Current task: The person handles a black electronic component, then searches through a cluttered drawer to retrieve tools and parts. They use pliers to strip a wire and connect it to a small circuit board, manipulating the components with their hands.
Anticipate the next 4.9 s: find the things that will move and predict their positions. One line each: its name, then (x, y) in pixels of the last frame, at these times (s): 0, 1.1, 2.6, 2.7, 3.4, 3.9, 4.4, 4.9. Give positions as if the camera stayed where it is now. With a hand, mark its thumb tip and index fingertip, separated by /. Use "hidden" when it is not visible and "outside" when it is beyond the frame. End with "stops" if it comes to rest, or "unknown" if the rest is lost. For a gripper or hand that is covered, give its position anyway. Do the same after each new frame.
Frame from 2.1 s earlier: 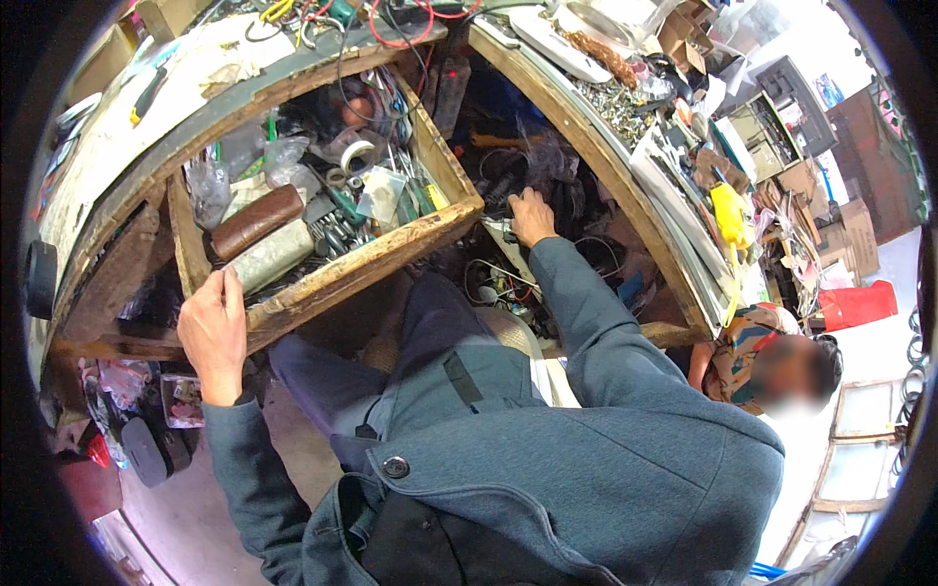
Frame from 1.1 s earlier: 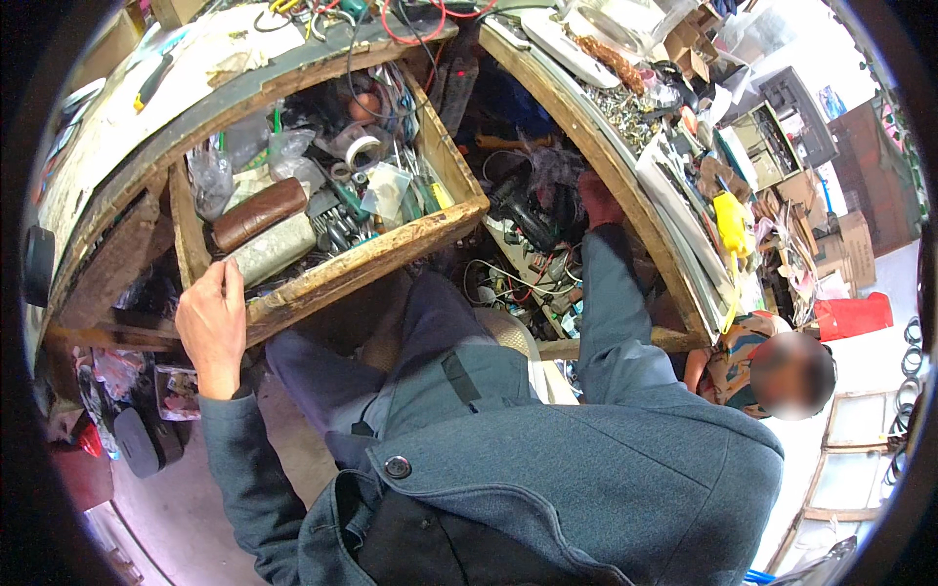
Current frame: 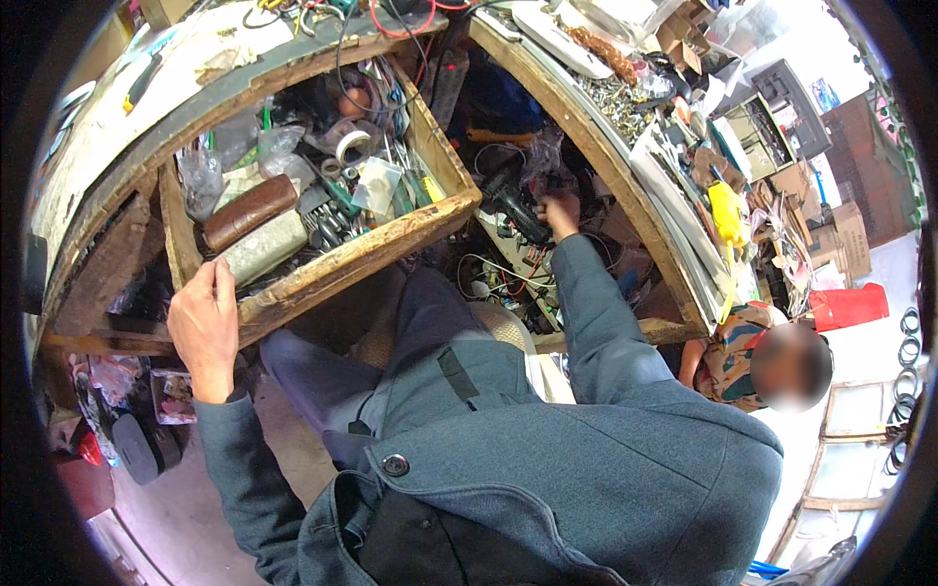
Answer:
black electronic device: (522, 214) (515, 200) (553, 218) (552, 219) (499, 202) (498, 181) (510, 211) (510, 211)
right hand: (541, 195)/(541, 194) (518, 217)/(526, 195) (561, 186)/(547, 178) (560, 186)/(546, 179) (501, 213)/(518, 195) (498, 200)/(522, 188) (537, 227)/(540, 228) (534, 236)/(538, 232)

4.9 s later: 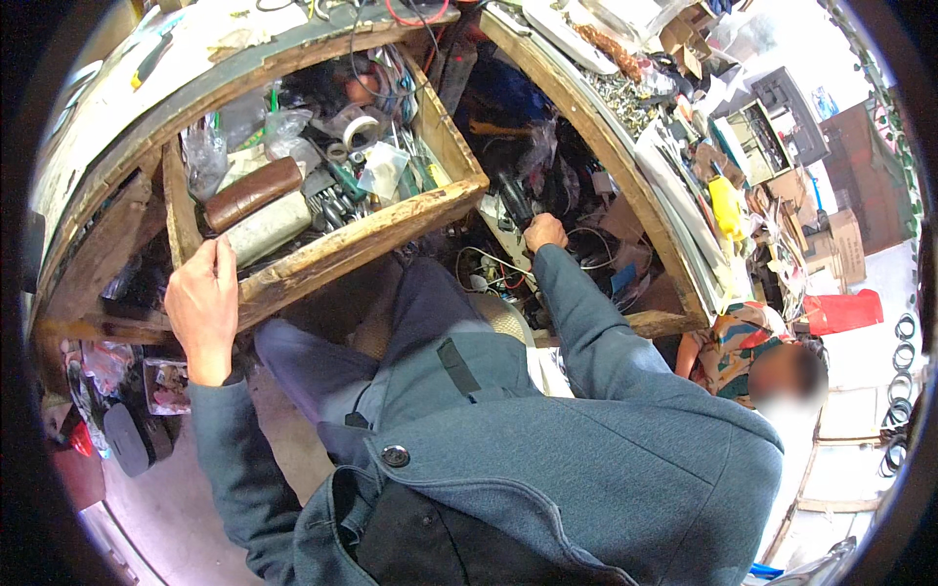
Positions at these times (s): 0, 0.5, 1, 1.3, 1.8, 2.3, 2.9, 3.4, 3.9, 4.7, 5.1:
small round circuit board with wire: hidden (542, 216) (521, 162) (416, 150) (261, 218) stops
left hand: (223, 238)/(217, 257) (223, 239)/(218, 258) (223, 242)/(218, 259) (228, 233)/(228, 237) (259, 231)/(255, 203) (248, 226)/(257, 223) (239, 226)/(252, 231) (242, 229)/(244, 228) (240, 229)/(245, 225) (260, 235)/(255, 221) (258, 237)/(251, 221)
right hand: (530, 230)/(534, 227) (544, 205)/(542, 206) (534, 163)/(528, 160) (428, 142)/(423, 139) (270, 223)/(270, 203) (270, 229)/(263, 199) (269, 221)/(265, 214) (267, 212)/(260, 215) (268, 216)/(261, 214) (269, 212)/(260, 210) (277, 213)/(263, 205)

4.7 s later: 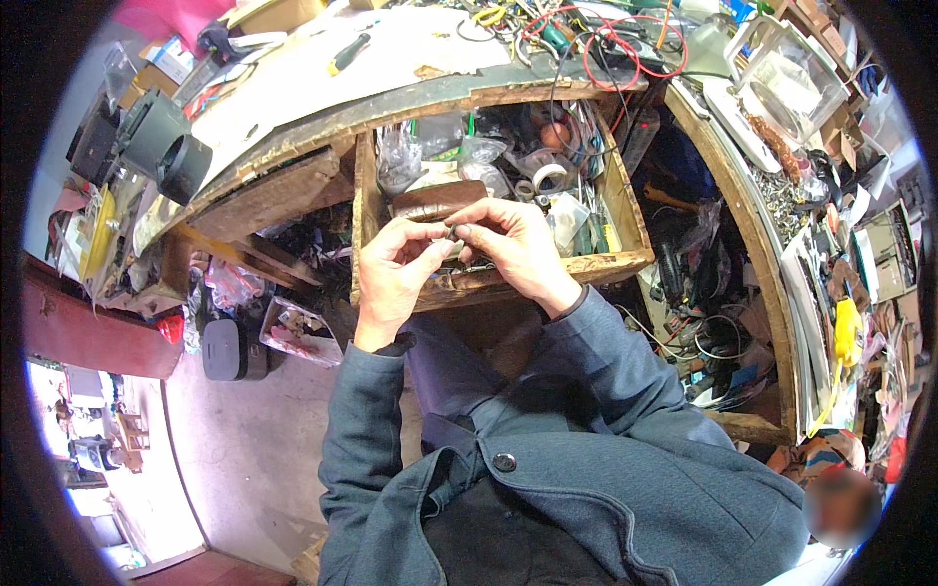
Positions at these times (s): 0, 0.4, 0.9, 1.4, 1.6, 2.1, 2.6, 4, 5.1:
left hand: (445, 245)/(443, 232) (442, 246)/(440, 231) (438, 245)/(432, 233) (432, 236)/(430, 231) (431, 236)/(431, 232) (434, 241)/(434, 240) (432, 242)/(432, 242) (419, 229)/(437, 233) (401, 227)/(425, 225)

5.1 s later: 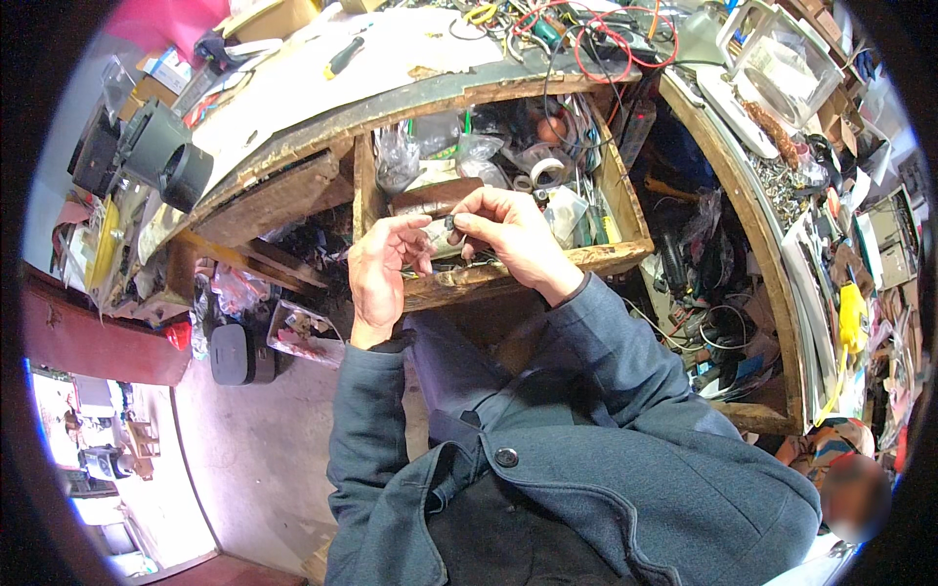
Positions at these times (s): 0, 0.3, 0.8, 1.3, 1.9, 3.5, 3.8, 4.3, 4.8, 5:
small round circuit board with wire: (450, 221) (446, 230) stops
left hand: (399, 225)/(423, 222) (441, 240)/(443, 218) (445, 242)/(442, 222) (440, 243)/(434, 225) (438, 242)/(435, 225) (424, 234)/(435, 242) (425, 233)/(435, 243) (426, 234)/(434, 242) (427, 237)/(433, 234) (427, 239)/(432, 233)
right hand: (459, 216)/(454, 221) (452, 227)/(447, 232) stops

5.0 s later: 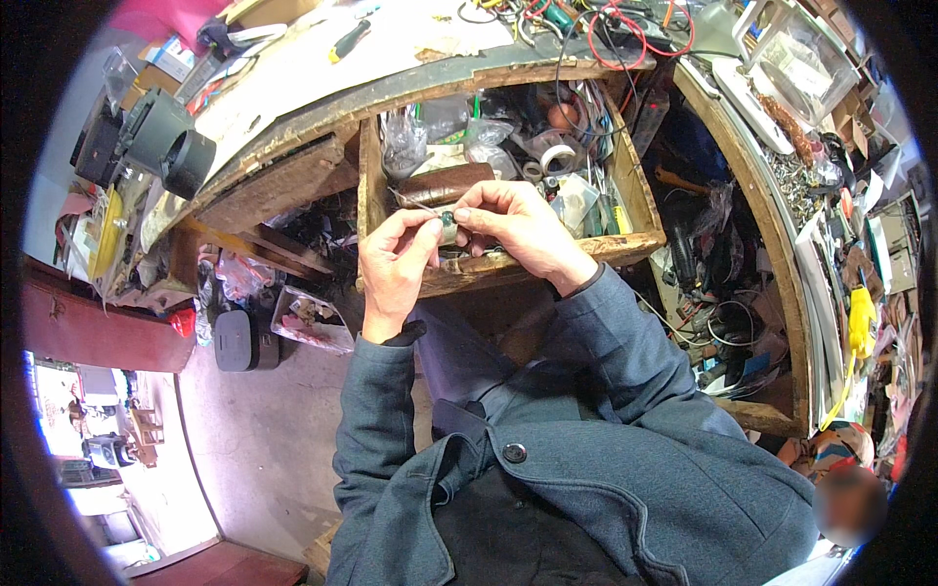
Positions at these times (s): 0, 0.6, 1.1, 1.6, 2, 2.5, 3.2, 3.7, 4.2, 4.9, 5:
left hand: (434, 225)/(439, 219) (437, 222)/(440, 220) (437, 221)/(440, 220) (429, 217)/(433, 225) (430, 221)/(436, 227) (431, 222)/(436, 223) (432, 222)/(439, 222) (426, 221)/(434, 222) (416, 218)/(423, 218) stops

